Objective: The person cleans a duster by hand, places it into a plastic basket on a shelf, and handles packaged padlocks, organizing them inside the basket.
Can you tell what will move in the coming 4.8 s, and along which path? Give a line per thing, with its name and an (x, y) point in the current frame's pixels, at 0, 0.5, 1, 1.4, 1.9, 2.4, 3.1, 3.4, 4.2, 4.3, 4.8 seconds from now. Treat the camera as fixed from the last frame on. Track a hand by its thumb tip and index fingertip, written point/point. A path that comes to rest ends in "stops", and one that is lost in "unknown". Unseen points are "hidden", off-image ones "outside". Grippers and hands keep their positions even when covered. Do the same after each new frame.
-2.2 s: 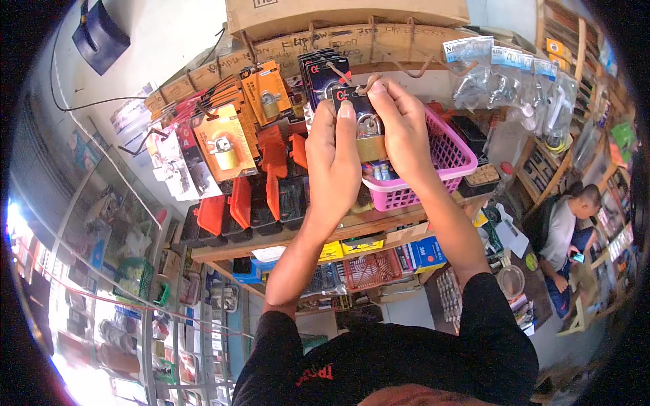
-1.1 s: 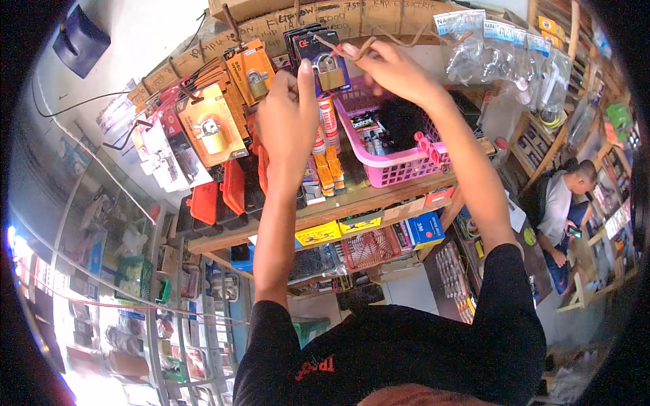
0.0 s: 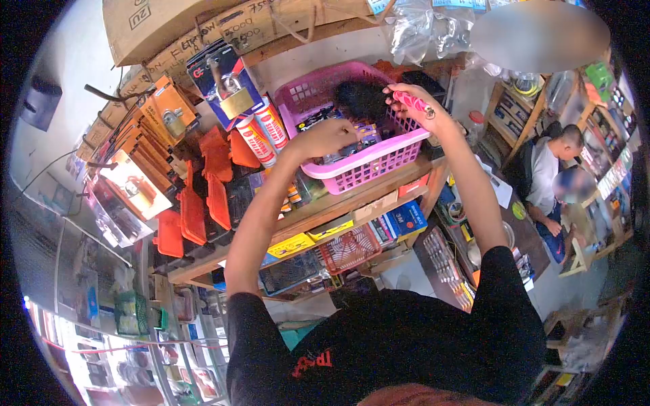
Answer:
black feather duster with pink handle: (368, 100) (374, 97) (375, 86) (374, 141) (336, 264) (305, 329) (313, 325) (312, 326) (303, 325) (302, 325) (307, 327)
brass padlock on dark blue card: (357, 136) (372, 133) (297, 179) (289, 290) (255, 317) (217, 345) (219, 347) (221, 349) (221, 352) (219, 353) (216, 361)
left hand: (355, 135)/(351, 137) (368, 149)/(362, 140) (275, 160)/(273, 162) (271, 276)/(285, 277) (231, 316)/(246, 296) (209, 360)/(210, 330) (209, 360)/(211, 330) (209, 360)/(213, 331) (209, 361)/(212, 333) (208, 363)/(211, 335) (204, 371)/(206, 343)
right hand: (393, 87)/(387, 93) (391, 87)/(385, 96) (396, 87)/(390, 87) (392, 217)/(401, 171) (378, 303)/(376, 301) (339, 330)/(333, 323) (349, 330)/(344, 322) (349, 332)/(347, 324) (340, 335)/(350, 332) (339, 337)/(346, 334) (347, 334)/(346, 330)

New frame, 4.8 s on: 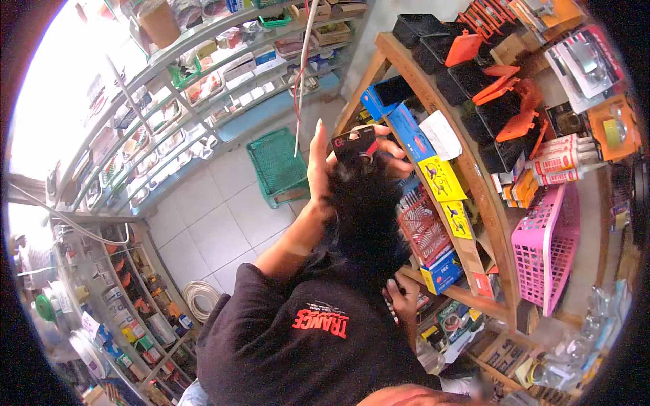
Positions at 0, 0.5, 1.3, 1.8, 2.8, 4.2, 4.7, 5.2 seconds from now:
black feather duster with pink handle: (368, 223) (373, 206) (372, 221) (374, 209) (367, 232) (393, 207) (387, 215) (403, 224)
brass padlock on dark blue card: (357, 148) (380, 135) (371, 140) (380, 139) (358, 138) (376, 146) (386, 152) hidden
left hand: (318, 122)/(389, 129) (341, 123)/(407, 135) (334, 108)/(401, 117) (345, 114)/(411, 127) (328, 100)/(378, 101) (355, 116)/(404, 131) (376, 118)/(422, 140) (389, 144)/(422, 165)
right hand: (387, 281)/(388, 277) (390, 272)/(394, 282) (390, 272)/(396, 280) (391, 274)/(390, 271) (398, 287)/(400, 291) (405, 273)/(410, 290) (396, 282)/(398, 284) (427, 281)/(430, 286)

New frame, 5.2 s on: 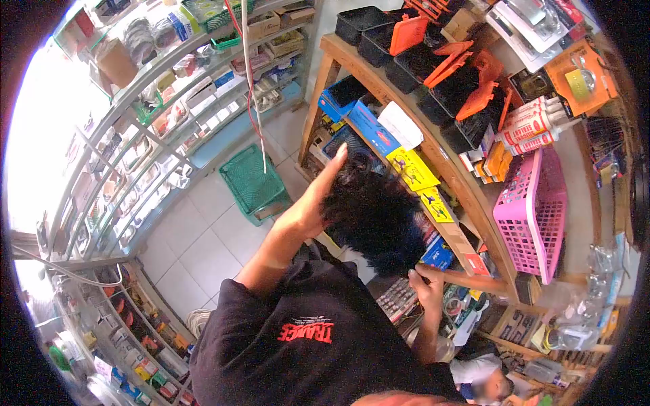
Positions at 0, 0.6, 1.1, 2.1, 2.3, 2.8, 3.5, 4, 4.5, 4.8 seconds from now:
black feather duster with pink handle: (376, 221) (380, 215) (370, 206) (373, 209) (373, 215) (360, 209) (361, 205) (339, 228) (338, 215) (342, 213)
brass padlock on dark blue card: hidden hidden hidden hidden hidden hidden (334, 140) (321, 154) (313, 145) (310, 143)
left hand: (334, 147)/(374, 162) (334, 143)/(376, 159) (333, 137)/(373, 141) (332, 143)/(368, 151) (332, 141)/(370, 154) (313, 134)/(363, 142) (308, 134)/(362, 142) (294, 129)/(350, 140) (283, 128)/(344, 126) (278, 127)/(335, 120)
right hand: (411, 274)/(415, 277) (415, 265)/(423, 279) (396, 269)/(402, 275) (396, 268)/(406, 281) (396, 270)/(406, 285) (384, 268)/(395, 282) (379, 266)/(385, 277) (374, 278)/(380, 290) (372, 275)/(371, 281) (372, 278)/(373, 278)

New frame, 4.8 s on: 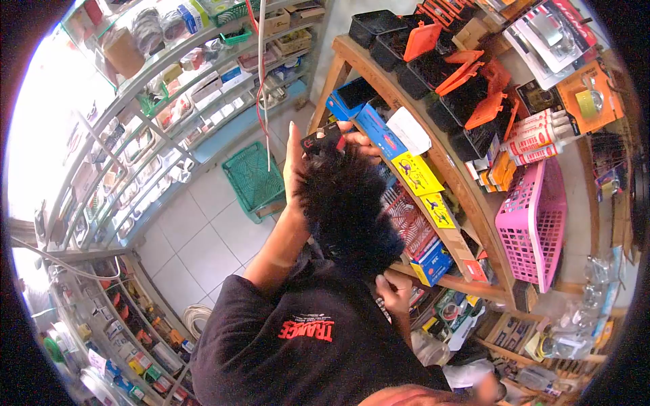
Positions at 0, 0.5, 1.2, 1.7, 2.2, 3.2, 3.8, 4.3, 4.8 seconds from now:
black feather duster with pink handle: (347, 215) (350, 213) (371, 208) (363, 225) (371, 213) (344, 219) (363, 214) (388, 219) (351, 222)
brass padlock on dark blue card: (325, 145) (337, 149) (331, 168) (329, 160) (341, 169) (336, 146) (332, 157) (335, 165) (347, 159)
left hand: (293, 127)/(352, 123) (302, 132)/(361, 138) (306, 134)/(368, 141) (300, 123)/(359, 132) (319, 129)/(379, 139) (308, 120)/(366, 130) (301, 126)/(351, 132) (321, 139)/(333, 141) (315, 143)/(374, 152)
right hand: (375, 281)/(376, 281) (375, 274)/(374, 281) (386, 270)/(392, 288) (377, 283)/(381, 292) (382, 273)/(383, 284) (378, 277)/(383, 286) (388, 275)/(393, 291) (388, 285)/(391, 298) (379, 285)/(378, 297)

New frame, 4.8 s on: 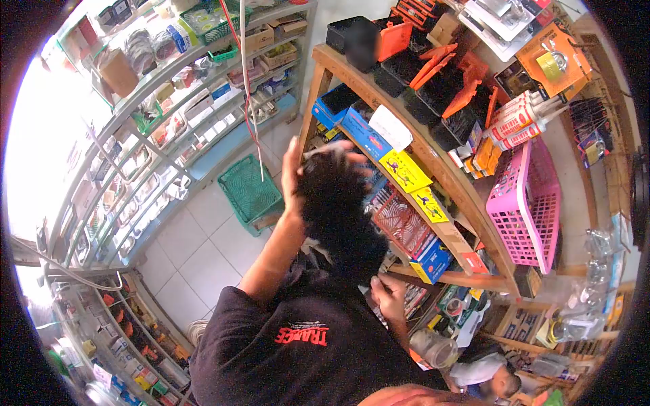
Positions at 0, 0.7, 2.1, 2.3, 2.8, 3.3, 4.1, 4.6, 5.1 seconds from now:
black feather duster with pink handle: (340, 218) (336, 218) (332, 215) (335, 214) (334, 215) (352, 222) (365, 240) (367, 254) (377, 243)
brass padlock on dark blue card: (325, 152) (317, 155) (305, 148) (314, 149) (308, 159) hidden hidden (376, 239) hidden
left hand: (295, 140)/(350, 143) (271, 148)/(333, 143) (269, 135)/(329, 133) (281, 139)/(337, 141) (280, 149)/(331, 151) (309, 159)/(358, 160) (340, 195)/(403, 203) (353, 219)/(401, 208) (358, 222)/(381, 211)
right hand: (373, 278)/(373, 290) (366, 276)/(369, 290) (362, 272)/(362, 276) (362, 274)/(361, 275) (360, 278)/(360, 280) (366, 286)/(366, 286) (395, 295)/(394, 307) (398, 305)/(400, 314) (405, 297)/(404, 307)

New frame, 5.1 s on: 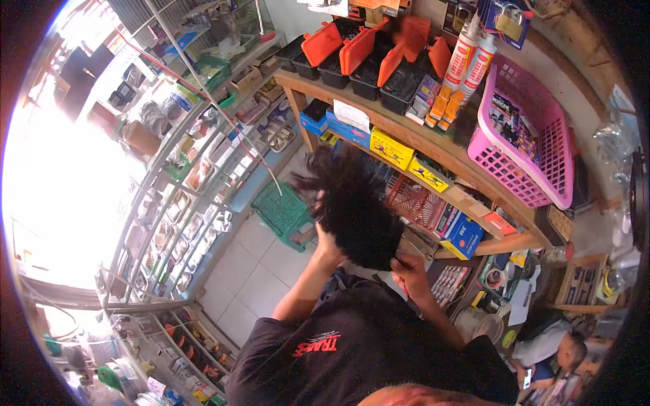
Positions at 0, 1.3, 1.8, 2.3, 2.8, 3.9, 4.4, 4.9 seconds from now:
black feather duster with pink handle: (355, 215) (354, 192) (480, 164) (546, 130) (541, 130) hidden hidden hidden
brass padlock on dark blue card: hidden (328, 202) (329, 210) (313, 201) (355, 186) (546, 51) (540, 41) (544, 34)
left hand: (312, 194)/(334, 182) (326, 199)/(359, 194) (301, 188)/(337, 186) (294, 179)/(319, 186) (345, 170)/(352, 172) (539, 62)/(521, 11) (533, 55)/(524, 32) (536, 51)/(527, 29)
right hand: (391, 261)/(396, 273) (397, 242)/(404, 256) (482, 225)/(478, 241) (550, 167)/(560, 148) (559, 148)/(579, 134) (545, 88)/(536, 68) (542, 79)/(529, 70) (545, 70)/(530, 63)

